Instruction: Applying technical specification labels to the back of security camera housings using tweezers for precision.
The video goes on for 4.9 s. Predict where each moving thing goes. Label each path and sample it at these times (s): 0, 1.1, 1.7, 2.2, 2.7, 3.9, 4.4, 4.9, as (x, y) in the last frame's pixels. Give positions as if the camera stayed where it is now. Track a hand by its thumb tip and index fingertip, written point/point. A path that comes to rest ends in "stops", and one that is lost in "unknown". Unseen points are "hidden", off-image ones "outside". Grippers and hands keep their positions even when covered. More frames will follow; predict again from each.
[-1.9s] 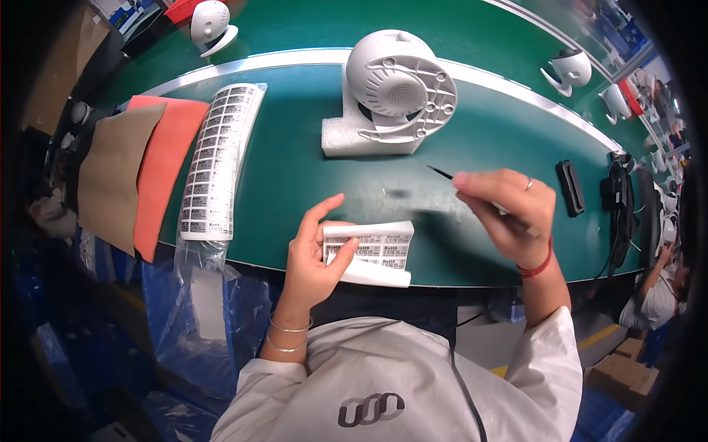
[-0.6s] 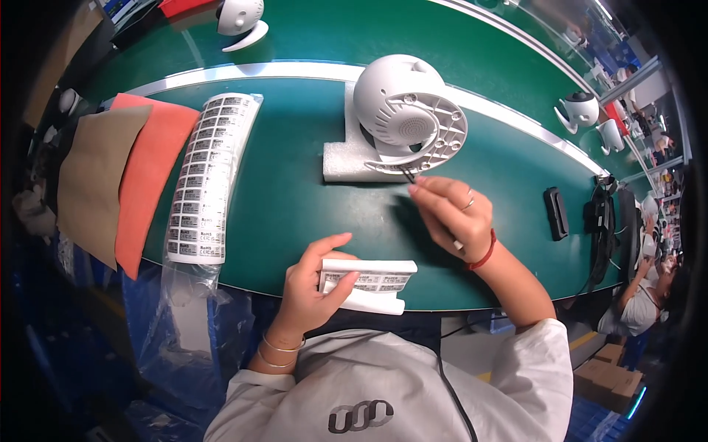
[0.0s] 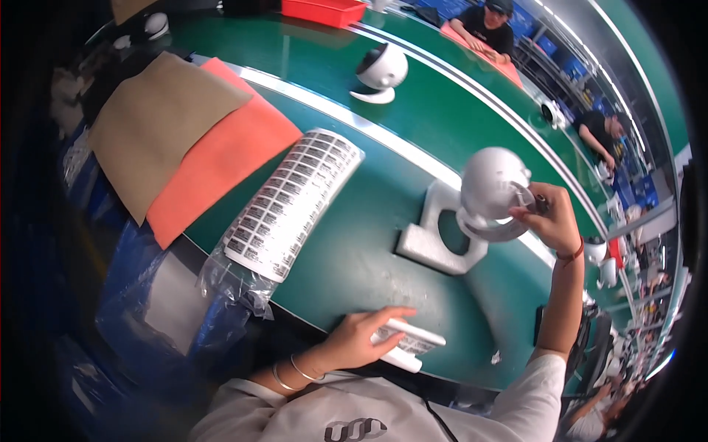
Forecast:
metal tweezers: (533, 203) (475, 133) (479, 246) (464, 348) (500, 343) (483, 310) (489, 303) (484, 311)
small curled label sheet: (407, 343) (410, 339) (413, 331) (417, 359) (423, 341) (429, 345) stops
white security camera housing: (496, 192) hidden (554, 232) stops
white security camera housing: (381, 71) (455, 125) (485, 230) stops
left hand: (404, 336)/(413, 310) (403, 336)/(407, 310) (401, 316)/(392, 313) (414, 343)/(414, 319) (410, 331)/(415, 321) (409, 340)/(414, 310) (409, 340)/(414, 311) (413, 335)/(420, 309)
right hand: (514, 212)/(525, 207) (469, 145)/(476, 141) (480, 298)/(492, 267) (447, 347)/(449, 344) (483, 337)/(489, 332) (479, 310)/(480, 291) (478, 293)/(481, 285) (480, 303)/(483, 295)

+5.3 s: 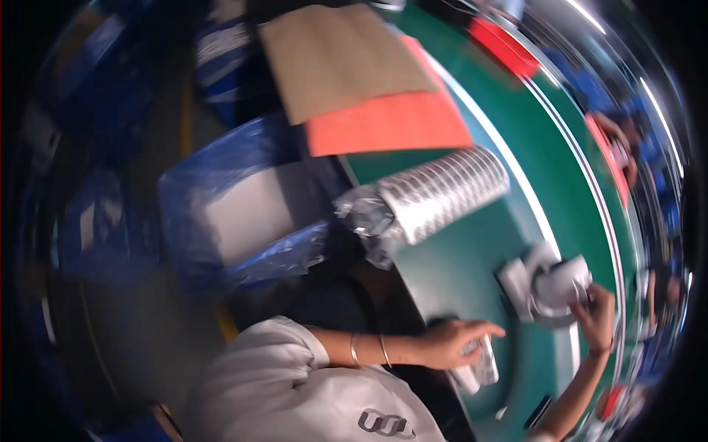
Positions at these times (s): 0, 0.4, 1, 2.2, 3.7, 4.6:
metal tweezers: (582, 294) hidden hidden (234, 272) (385, 293) (438, 374)
small curled label sheet: (478, 362) (438, 357) (290, 301) (184, 392) (253, 372) (426, 357)
white security camera housing: (560, 288) (618, 259) (610, 257) (620, 342) stops
blue plastic-lined bin: (249, 204) (249, 204) (245, 218) (178, 306) (215, 337) (123, 352)
left hand: (479, 350)/(502, 329) (442, 327)/(457, 329) (258, 262)/(285, 268) (183, 370)/(196, 372) (240, 345)/(243, 345) (440, 311)/(450, 307)
right hand: (574, 303)/(584, 300) (602, 255)/(606, 253) (590, 256)/(597, 252) (214, 288)/(238, 271) (368, 299)/(366, 304) (423, 366)/(434, 352)

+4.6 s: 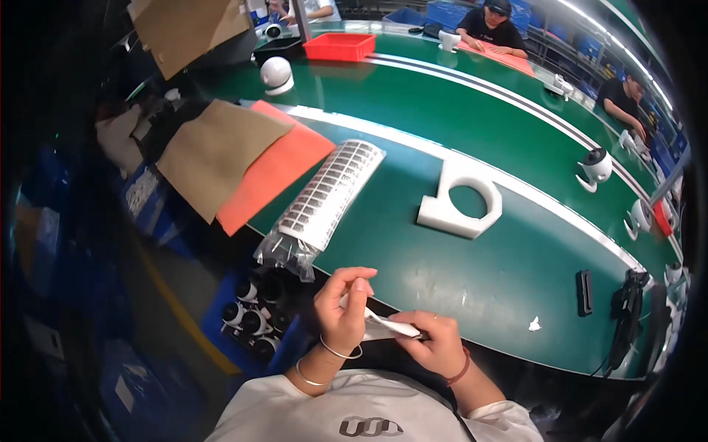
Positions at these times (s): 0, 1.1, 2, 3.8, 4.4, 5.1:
metal tweezers: (414, 334) hidden (514, 274) (482, 177) hidden hidden
small curled label sheet: (382, 325) (484, 270) (501, 275) (375, 259) (364, 256) (425, 284)
white security camera housing: (277, 74) (277, 74) (277, 74) (481, 182) stops
black strapped bag: (627, 315) (627, 315) (627, 315) (627, 315) (625, 308) (576, 284)
left hand: (357, 281)/(366, 274) (143, 441)/(99, 402) (460, 294)/(467, 269) (366, 251)/(364, 240) (356, 246)/(353, 235) (410, 277)/(406, 256)
right hand: (394, 335)/(394, 318) (478, 251)/(478, 240) (510, 280)/(520, 267) (474, 192)/(478, 180) (628, 306)/(638, 304) (567, 284)/(580, 265)

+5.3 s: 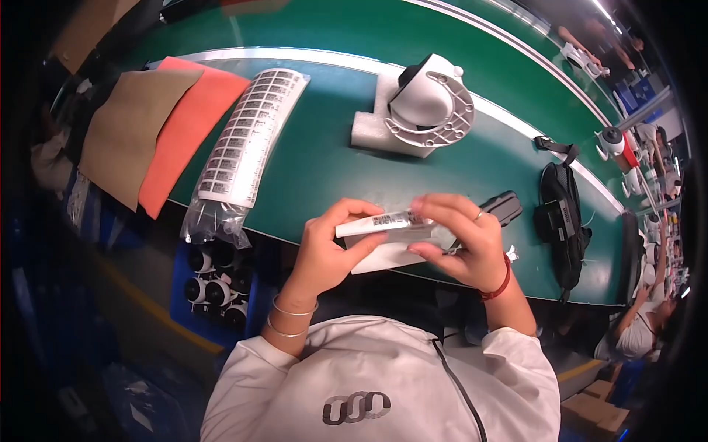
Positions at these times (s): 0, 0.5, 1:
metal tweezers: hidden (476, 219) (491, 257)
small curled label sheet: (387, 239) (381, 245) (395, 223)
left hand: (380, 234)/(373, 210) (377, 231)/(376, 222) (388, 218)/(384, 199)
right hand: (415, 246)/(422, 211) (462, 202)/(450, 197) (461, 256)/(472, 229)

